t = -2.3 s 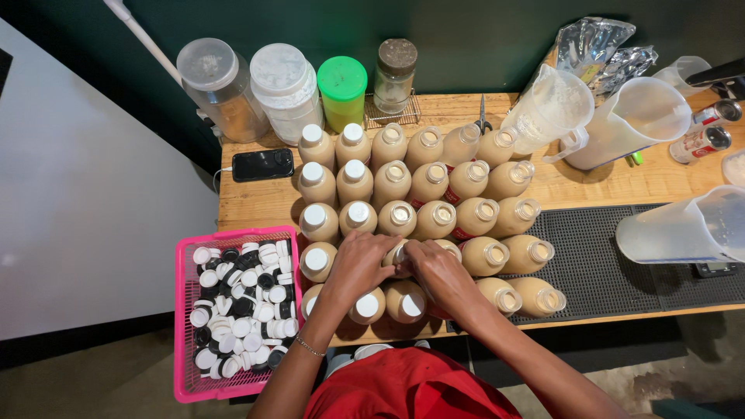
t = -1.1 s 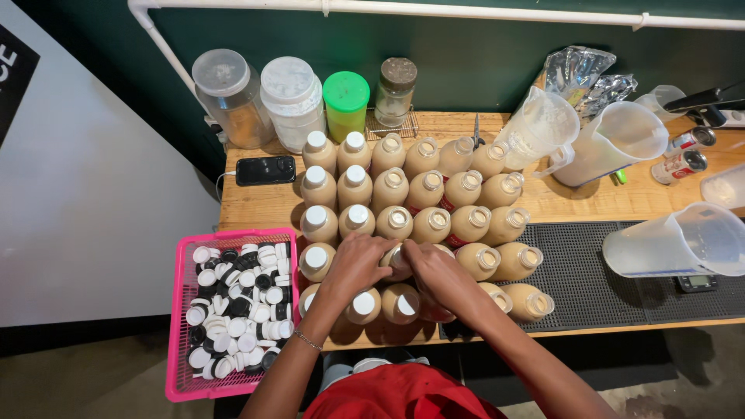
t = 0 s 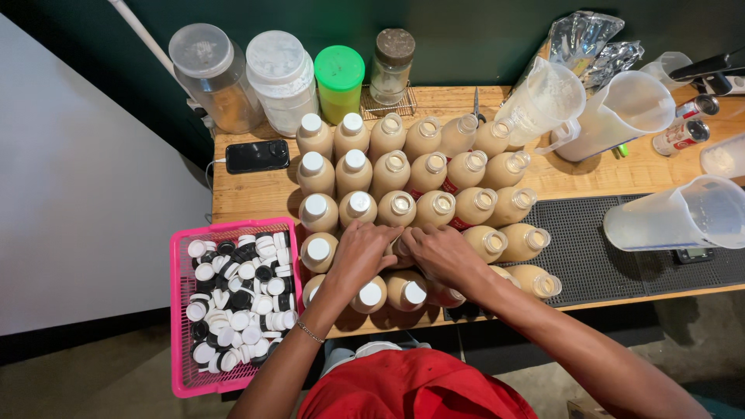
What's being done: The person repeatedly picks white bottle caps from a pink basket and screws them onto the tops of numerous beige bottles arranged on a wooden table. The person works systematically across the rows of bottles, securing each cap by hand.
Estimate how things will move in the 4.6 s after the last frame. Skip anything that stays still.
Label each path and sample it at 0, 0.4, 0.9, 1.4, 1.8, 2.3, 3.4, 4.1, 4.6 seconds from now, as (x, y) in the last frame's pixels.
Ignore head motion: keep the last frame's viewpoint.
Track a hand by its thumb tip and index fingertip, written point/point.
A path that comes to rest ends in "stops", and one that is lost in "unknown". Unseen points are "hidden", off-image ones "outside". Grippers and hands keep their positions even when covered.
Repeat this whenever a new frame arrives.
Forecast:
right hand: (419, 246)/(417, 244) (418, 247)/(418, 245) (419, 246)/(413, 242) (412, 247)/(413, 236) (415, 246)/(417, 241) (396, 256)/(413, 234) (409, 249)/(417, 233) (413, 241)/(415, 241) (405, 235)/(414, 233)

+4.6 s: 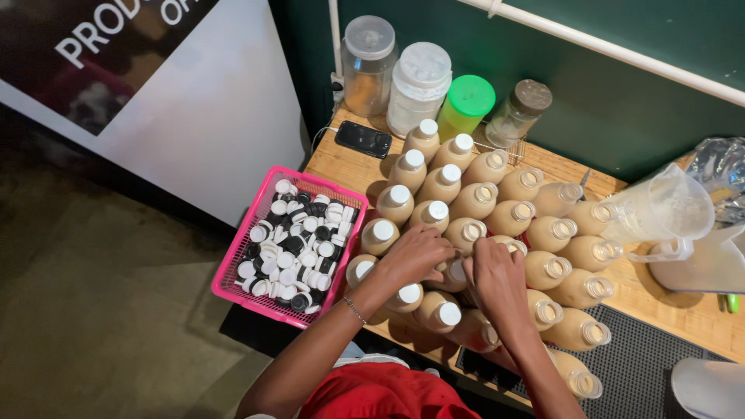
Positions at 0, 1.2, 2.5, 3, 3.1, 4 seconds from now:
white bottle cap: hidden hidden hidden (342, 251) (375, 246) (480, 225)
left hand: (440, 280)/(450, 257) (294, 245)/(306, 234) (309, 247)/(319, 231) (330, 235)/(342, 223) (348, 235)/(360, 224) (463, 239)/(466, 216)
right hand: (468, 258)/(477, 261) (332, 252)/(328, 245) (303, 247)/(307, 235) (331, 258)/(341, 240) (364, 254)/(368, 231) (476, 239)/(478, 219)

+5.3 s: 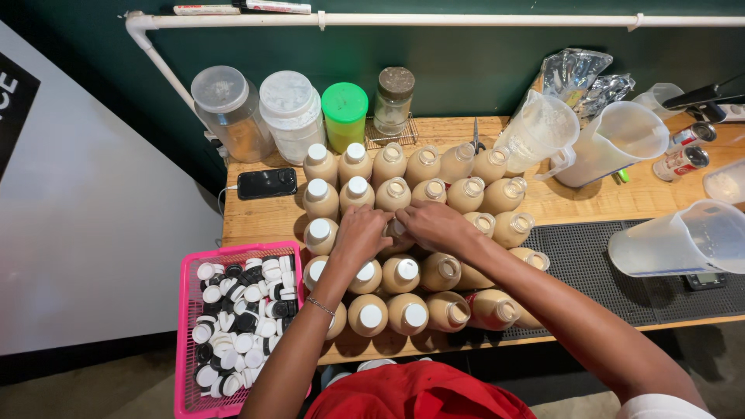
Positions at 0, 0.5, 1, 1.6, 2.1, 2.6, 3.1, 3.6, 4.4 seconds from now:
left hand: (395, 243)/(391, 218) (392, 243)/(393, 220) (394, 241)/(381, 229) (390, 242)/(385, 232) (393, 242)/(389, 225) (287, 257)/(290, 231) (216, 329)/(216, 309) (223, 319)/(220, 300) (354, 228)/(363, 210)
right hand: (406, 235)/(410, 222) (403, 228)/(414, 222) (404, 236)/(405, 220) (400, 235)/(409, 220) (398, 233)/(411, 219) (294, 265)/(296, 241) (243, 309)/(243, 290) (240, 297)/(236, 285) (380, 226)/(385, 216)

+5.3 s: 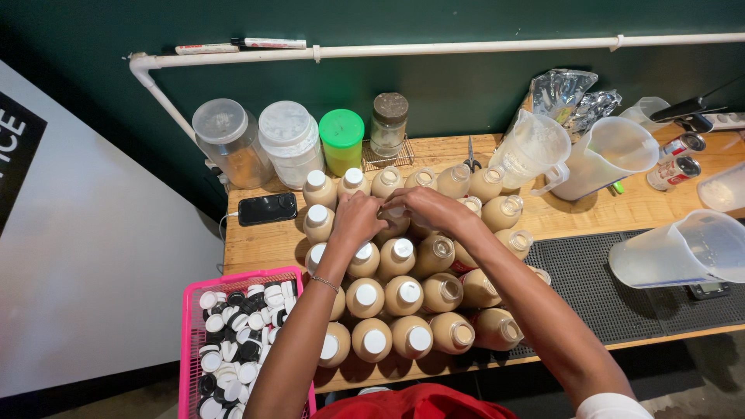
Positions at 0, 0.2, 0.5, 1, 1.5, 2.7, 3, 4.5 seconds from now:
left hand: (390, 225)/(379, 214) (387, 223)/(384, 205) (388, 224)/(382, 204) (390, 226)/(386, 202) (383, 227)/(387, 203) (386, 222)/(377, 219) (386, 226)/(374, 221) (207, 361)/(205, 338)
right hand: (404, 216)/(387, 210) (401, 217)/(390, 208) (405, 221)/(395, 204) (398, 218)/(401, 205) (384, 217)/(400, 202) (386, 218)/(397, 205) (397, 210)/(396, 208) (224, 344)/(237, 323)

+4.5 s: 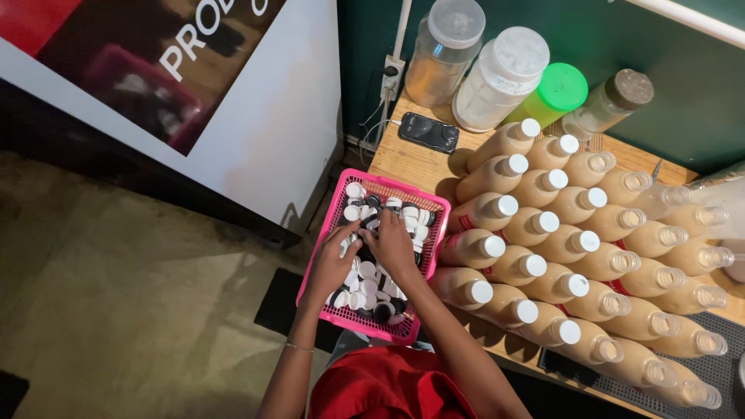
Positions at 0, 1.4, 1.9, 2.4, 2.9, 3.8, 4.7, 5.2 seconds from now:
white bottle cap: hidden (399, 231) (426, 241) (599, 177) (598, 160) (602, 160) (585, 159) (582, 159)
left hand: (359, 243)/(362, 222) (379, 216)/(384, 200) (412, 200)/(416, 185) (577, 177)/(593, 153) (590, 178)/(592, 150) (579, 175)/(570, 158) (569, 175)/(566, 160) (582, 182)/(577, 164)
right hand: (362, 234)/(379, 223) (395, 242)/(399, 237) (421, 252)/(421, 232) (586, 189)/(603, 164) (596, 173)/(597, 152) (604, 172)/(599, 156) (577, 171)/(596, 155) (581, 164)/(593, 156)

